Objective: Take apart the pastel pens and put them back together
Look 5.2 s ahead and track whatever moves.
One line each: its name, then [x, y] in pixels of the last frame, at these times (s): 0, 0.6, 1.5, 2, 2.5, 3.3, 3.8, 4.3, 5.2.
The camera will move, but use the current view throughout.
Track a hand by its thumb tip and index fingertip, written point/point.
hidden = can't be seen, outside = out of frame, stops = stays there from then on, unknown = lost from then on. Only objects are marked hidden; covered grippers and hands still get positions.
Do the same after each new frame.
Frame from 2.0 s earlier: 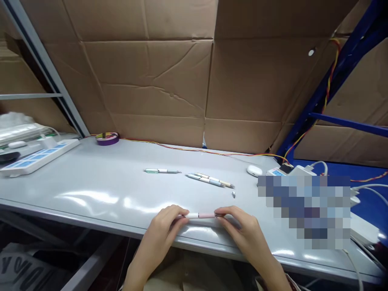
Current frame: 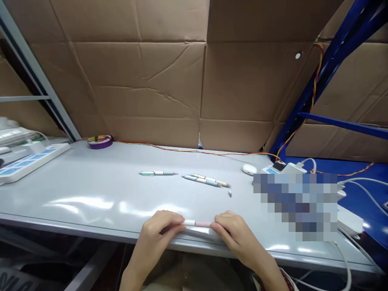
pink and white pen: [193, 223] [180, 225] [158, 215] [170, 208] [201, 186] stops
green and white pen: [158, 173] [158, 173] [158, 173] [158, 173] [158, 173] [159, 171] [160, 172] [153, 183] [178, 211]
silver cone pen tip: [230, 193] [230, 193] [227, 200] [228, 202] [227, 204] [231, 205] [231, 205] [222, 208] [207, 213]
left hand: [182, 226]/[184, 225] [128, 214]/[160, 227] [138, 214]/[138, 214] [147, 194]/[163, 204] [171, 187]/[173, 175] [170, 169]/[168, 165] [171, 172]/[171, 168] [151, 185]/[152, 187] [173, 213]/[175, 216]
right hand: [212, 221]/[221, 240] [205, 222]/[206, 235] [229, 205]/[226, 199] [230, 205]/[228, 204] [230, 206]/[227, 203] [147, 228]/[144, 206] [128, 214]/[128, 198] [225, 211]/[226, 192] [212, 213]/[209, 214]

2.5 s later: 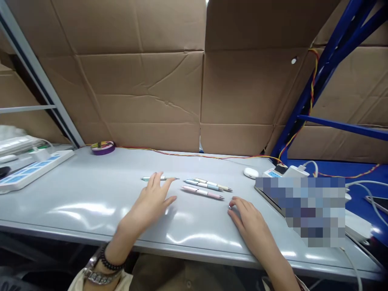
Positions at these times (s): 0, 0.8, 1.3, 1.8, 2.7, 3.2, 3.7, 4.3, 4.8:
green and white pen: [160, 178] [161, 175] [162, 177] [155, 187] [180, 216] [182, 217] [184, 215] [183, 212] [182, 212]
silver cone pen tip: [230, 208] [233, 210] [233, 210] [224, 213] [209, 218] [203, 217] [206, 215] [205, 212] [205, 209]
left hand: [174, 192]/[175, 179] [172, 173]/[170, 169] [173, 176]/[173, 172] [154, 190]/[154, 192] [176, 218]/[177, 221] [178, 217]/[179, 222] [181, 215]/[182, 219] [179, 213]/[182, 217] [179, 214]/[180, 217]
right hand: [232, 210]/[230, 207] [150, 234]/[146, 211] [132, 219]/[131, 203] [228, 216]/[228, 196] [215, 218]/[212, 219] [208, 218]/[205, 217] [212, 218]/[208, 215] [191, 236]/[183, 222] outside/[141, 290]

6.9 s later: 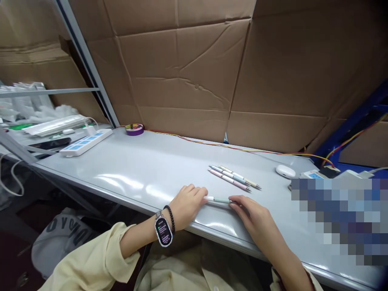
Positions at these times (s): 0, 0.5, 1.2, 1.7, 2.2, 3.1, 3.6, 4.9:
green and white pen: [210, 199] [210, 198] [209, 198] [211, 199] [224, 201] [209, 198] [213, 198] [214, 204]
silver cone pen tip: [232, 202] [234, 202] [243, 223] [243, 223] [243, 223] [251, 219] [247, 206] [239, 207]
left hand: [205, 199]/[206, 201] [205, 199]/[206, 200] [209, 203]/[208, 205] [206, 208]/[207, 207] [209, 208]/[207, 201] [205, 199]/[206, 200] [203, 200]/[219, 194] [209, 204]/[218, 204]
right hand: [234, 205]/[228, 204] [234, 206]/[229, 192] [163, 252]/[158, 221] [195, 227]/[185, 214] [181, 232]/[174, 209] [251, 220]/[243, 221] [246, 206]/[237, 206] [241, 210]/[237, 209]

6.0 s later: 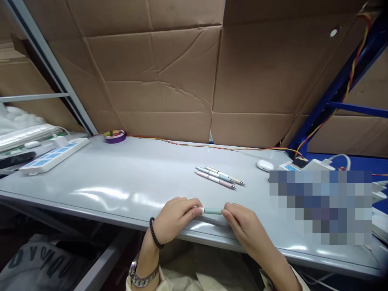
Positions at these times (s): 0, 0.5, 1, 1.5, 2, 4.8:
green and white pen: [200, 210] [200, 209] [200, 209] [200, 200] [178, 207] [211, 180]
silver cone pen tip: [223, 212] [222, 210] [221, 210] [231, 212] [204, 209] [226, 189]
left hand: [203, 208]/[201, 216] [203, 208]/[201, 214] [204, 208]/[202, 213] [177, 188]/[188, 183] [153, 195]/[157, 211] [212, 171]/[215, 170]
right hand: [222, 211]/[223, 223] [224, 208]/[222, 217] [219, 210]/[218, 212] [226, 213]/[225, 216] [228, 212]/[223, 203] unknown

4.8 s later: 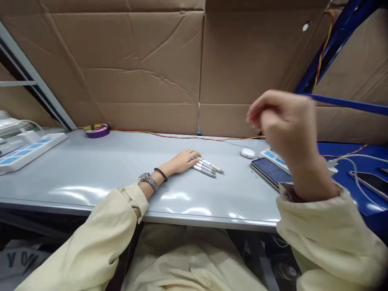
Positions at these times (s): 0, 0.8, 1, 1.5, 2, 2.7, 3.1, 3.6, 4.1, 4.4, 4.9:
pink and white pen: [201, 167] [199, 183] [194, 171] stops
green and white pen: [199, 169] [196, 188] [195, 176] stops
blue and white pen: [201, 163] [198, 179] [199, 179] [211, 188] [203, 191] [189, 198] stops
cream and white pen: [207, 164] [202, 166] [200, 167] [196, 169] stops
left hand: [200, 160]/[202, 159] [196, 179]/[201, 180] [195, 182]/[199, 172] [181, 184]/[191, 163] [210, 205]/[215, 184] [205, 196]/[207, 199] [206, 198]/[207, 199] [204, 196]/[207, 196] [200, 195]/[211, 194] [198, 195]/[210, 194] [197, 196]/[209, 195]

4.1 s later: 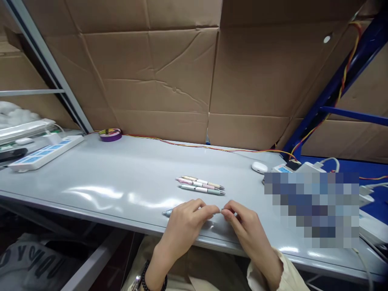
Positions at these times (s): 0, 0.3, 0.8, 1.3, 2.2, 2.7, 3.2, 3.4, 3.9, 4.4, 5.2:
blue and white pen: [192, 212] [192, 211] [192, 211] [192, 211] [187, 208] stops
silver cone pen tip: [222, 211] [221, 211] [221, 212] [225, 211] [245, 207] stops
thin ink refill: hidden hidden hidden hidden hidden hidden [213, 207] [214, 206] [209, 215] [209, 212] hidden
left hand: [205, 212]/[217, 211] [203, 212]/[216, 211] [202, 213]/[215, 212] [204, 212]/[217, 213] [201, 210]/[211, 209] [202, 211]/[212, 209] [200, 209]/[209, 208] [200, 209]/[209, 207] [207, 213]/[207, 216] [207, 212]/[206, 214] [207, 214]/[208, 209]
right hand: [222, 208]/[226, 221] [241, 201]/[250, 222] [219, 213]/[216, 213] [227, 209]/[225, 215] [237, 203]/[252, 220] [219, 213]/[213, 208] [231, 206]/[227, 208] [233, 205]/[230, 209] [241, 203]/[240, 211] [223, 214]/[220, 216] [213, 214]/[213, 216]

